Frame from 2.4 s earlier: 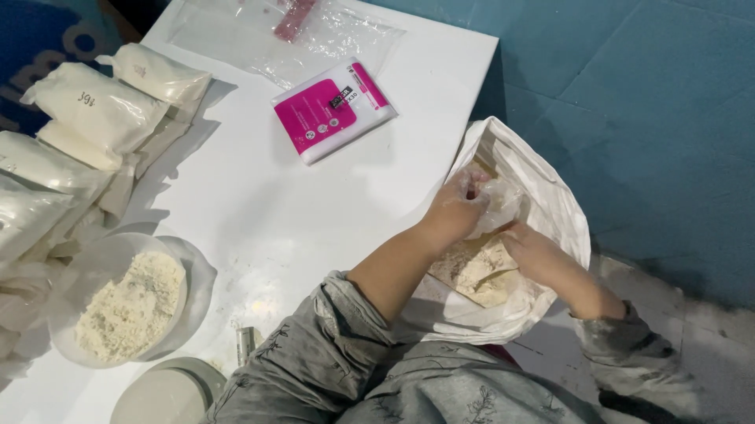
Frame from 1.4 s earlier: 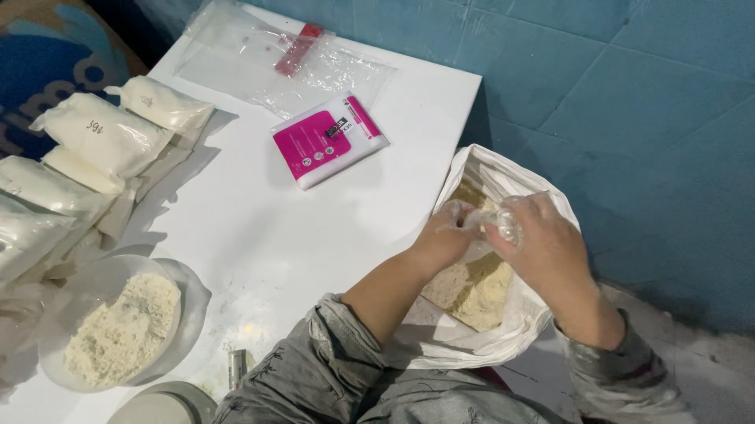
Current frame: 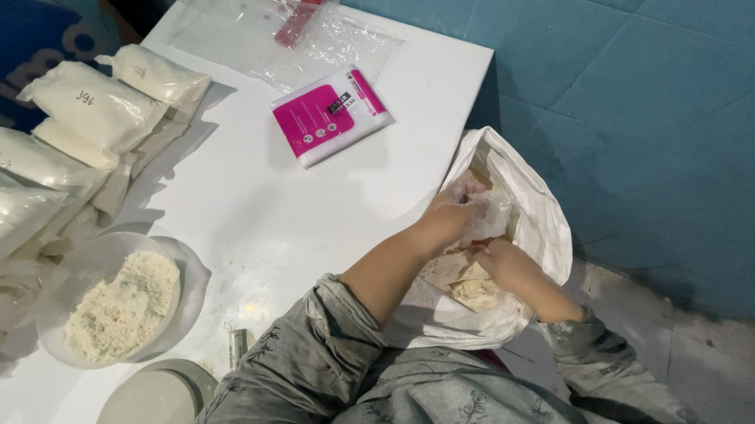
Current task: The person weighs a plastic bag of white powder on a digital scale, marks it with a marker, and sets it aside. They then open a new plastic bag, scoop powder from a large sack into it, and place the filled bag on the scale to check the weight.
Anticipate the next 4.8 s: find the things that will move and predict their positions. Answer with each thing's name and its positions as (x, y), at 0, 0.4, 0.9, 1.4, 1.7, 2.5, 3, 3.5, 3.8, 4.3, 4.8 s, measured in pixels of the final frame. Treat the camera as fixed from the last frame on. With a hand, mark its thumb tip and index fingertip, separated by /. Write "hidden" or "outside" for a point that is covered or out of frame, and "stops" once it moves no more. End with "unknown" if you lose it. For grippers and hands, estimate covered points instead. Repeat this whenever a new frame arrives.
clear plastic bag of powder: (488, 218) (482, 218) (477, 225) (477, 224) (476, 228) (476, 228) (481, 220) (483, 220) (484, 222) (480, 228) (477, 228)
clear plastic scoop: (470, 266) (480, 263) (541, 224) (516, 209) (518, 212) (499, 209) (515, 225) (479, 269) (488, 268) (526, 212) (509, 204)
left hand: (486, 207)/(480, 192) (483, 196)/(483, 181) (481, 191)/(486, 178) (479, 196)/(479, 177) (481, 203)/(480, 178) (483, 200)/(485, 177) (479, 206)/(483, 170) (480, 202)/(481, 171) (483, 203)/(489, 183) (481, 199)/(488, 193) (486, 209)/(487, 181)
right hand: (473, 256)/(486, 265) (483, 232)/(487, 235) (563, 197)/(558, 214) (528, 188)/(532, 190) (532, 189)/(536, 189) (488, 205)/(507, 191) (501, 231)/(519, 229) (480, 259)/(490, 265) (498, 235)/(497, 245) (543, 183)/(547, 190) (512, 185)/(538, 175)

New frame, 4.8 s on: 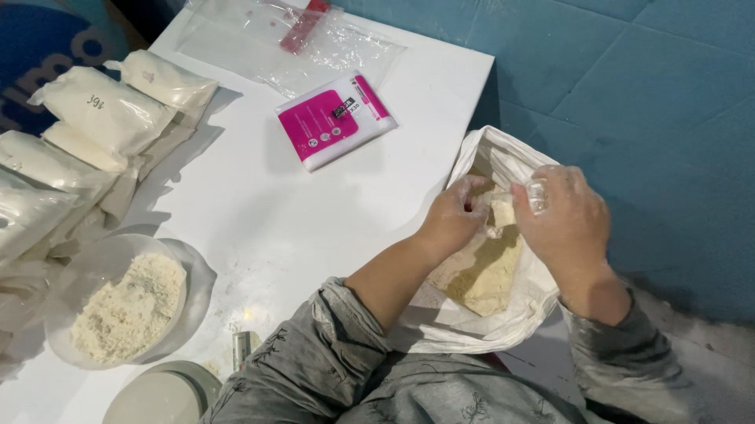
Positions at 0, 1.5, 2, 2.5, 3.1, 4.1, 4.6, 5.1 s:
clear plastic scoop: (512, 206) (515, 211) (509, 208) (483, 256) (481, 273) (506, 205) (507, 203) (496, 244)
left hand: (489, 210)/(490, 184) (486, 205)/(490, 176) (479, 203)/(487, 170) (476, 203)/(482, 172) (479, 202)/(486, 172) (479, 201)/(485, 172) (476, 198)/(481, 169) (474, 198)/(478, 171)
right hand: (515, 188)/(540, 178) (525, 184)/(530, 185) (519, 197)/(535, 184) (484, 260)/(496, 269) (477, 246)/(482, 251) (503, 187)/(525, 181) (514, 191)/(537, 186) (502, 241)/(511, 242)

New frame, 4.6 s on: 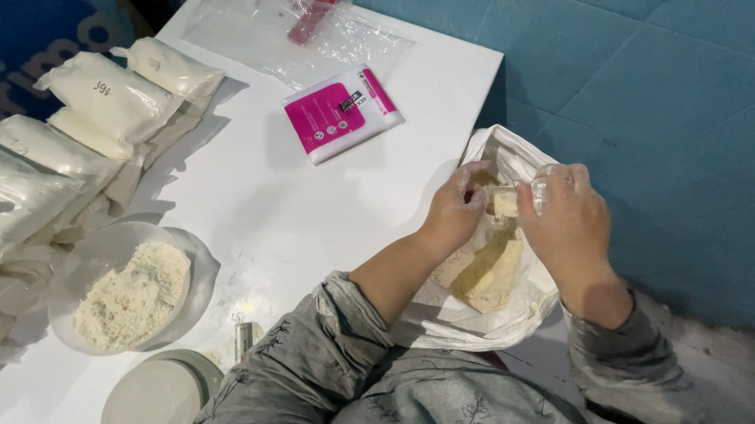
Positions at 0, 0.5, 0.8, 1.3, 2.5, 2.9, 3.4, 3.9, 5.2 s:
clear plastic scoop: (514, 200) (500, 242) (478, 281) (491, 266) (508, 200) (552, 187) (534, 188) (542, 171) (468, 270)
left hand: (483, 195)/(489, 165) (481, 195)/(486, 168) (481, 196)/(485, 171) (483, 197)/(489, 173) (479, 195)/(486, 167) (476, 192)/(485, 163) (478, 193)/(485, 165) (475, 187)/(482, 156) (473, 184)/(478, 157)
right hand: (522, 189)/(546, 184) (507, 239)/(515, 240) (481, 264)/(492, 273) (490, 232)/(496, 232) (497, 197)/(518, 194) (577, 168)/(590, 169) (550, 167)/(522, 181) (565, 140)/(541, 157) (467, 263)/(478, 268)

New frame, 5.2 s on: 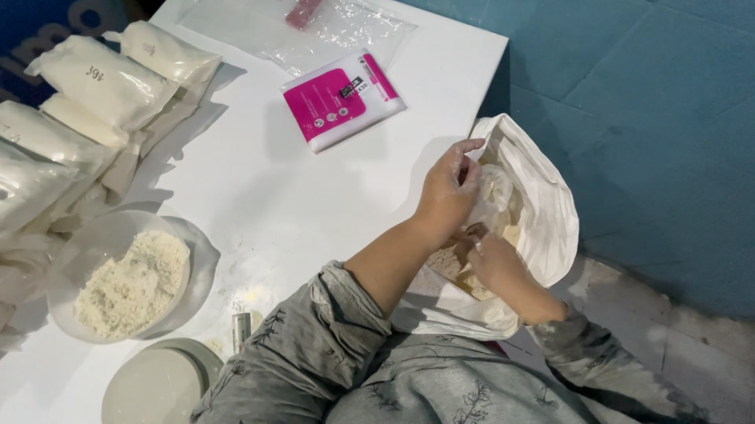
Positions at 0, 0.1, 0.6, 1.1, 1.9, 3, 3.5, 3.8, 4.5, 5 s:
clear plastic scoop: (470, 259) (471, 258) (537, 213) (509, 176) (535, 176) (511, 247) (471, 258) (501, 251) (513, 173) (500, 246)
left hand: (477, 171)/(482, 143) (484, 176)/(481, 142) (480, 177)/(471, 131) (476, 177)/(466, 126) (481, 184)/(481, 137) (477, 174)/(463, 131) (475, 181)/(463, 132) (476, 182)/(462, 132) (480, 187)/(453, 123) (479, 182)/(451, 125)
right hand: (469, 252)/(480, 257) (467, 240)/(479, 240) (571, 235)/(553, 193) (500, 174)/(512, 164) (547, 148)/(535, 164) (521, 222)/(531, 209) (463, 240)/(486, 229) (510, 217)/(507, 219) (500, 174)/(517, 160) (513, 202)/(518, 214)

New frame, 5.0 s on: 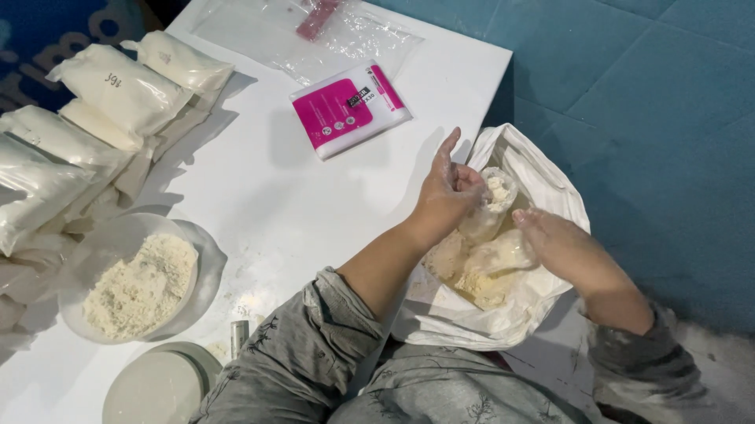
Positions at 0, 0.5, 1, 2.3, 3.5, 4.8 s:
clear plastic bag of powder: (488, 206) (494, 213) (502, 213) (506, 253) (586, 209) (544, 239)
clear plastic scoop: (501, 253) (477, 269) (477, 269) hidden hidden hidden
left hand: (481, 189)/(454, 134) (490, 198)/(477, 134) (491, 195)/(478, 139) (516, 224)/(526, 229) (535, 267)/(532, 226) (529, 211)/(523, 187)
right hand: (514, 209)/(520, 222) (510, 192)/(516, 199) (524, 199)/(540, 188) (482, 232)/(483, 203) (686, 147)/(595, 158) (593, 216)/(595, 188)

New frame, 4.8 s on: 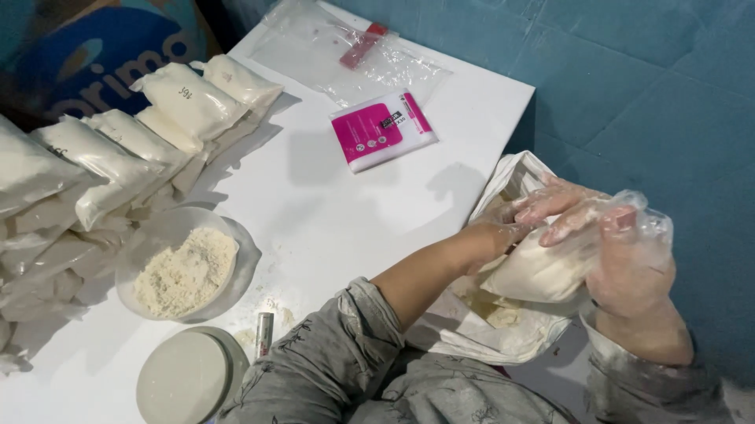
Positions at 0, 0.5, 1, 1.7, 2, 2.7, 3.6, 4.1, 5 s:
clear plastic bag of powder: (560, 253) (498, 295) (270, 318) (121, 328) (135, 308) (131, 320) (136, 323) (168, 294) (164, 293)
left hand: (547, 224)/(542, 205) (464, 393)/(464, 264) outside/(152, 419) outside/(73, 405) outside/(78, 407) outside/(45, 418) outside/(49, 413) outside/(52, 401) outside/(48, 415)
right hand: (608, 236)/(610, 210) (575, 270)/(475, 299) (290, 250)/(302, 242) outside/(70, 353) (148, 407)/(141, 335) (146, 404)/(121, 349) (156, 399)/(124, 346) (231, 309)/(203, 296) (223, 297)/(198, 272)

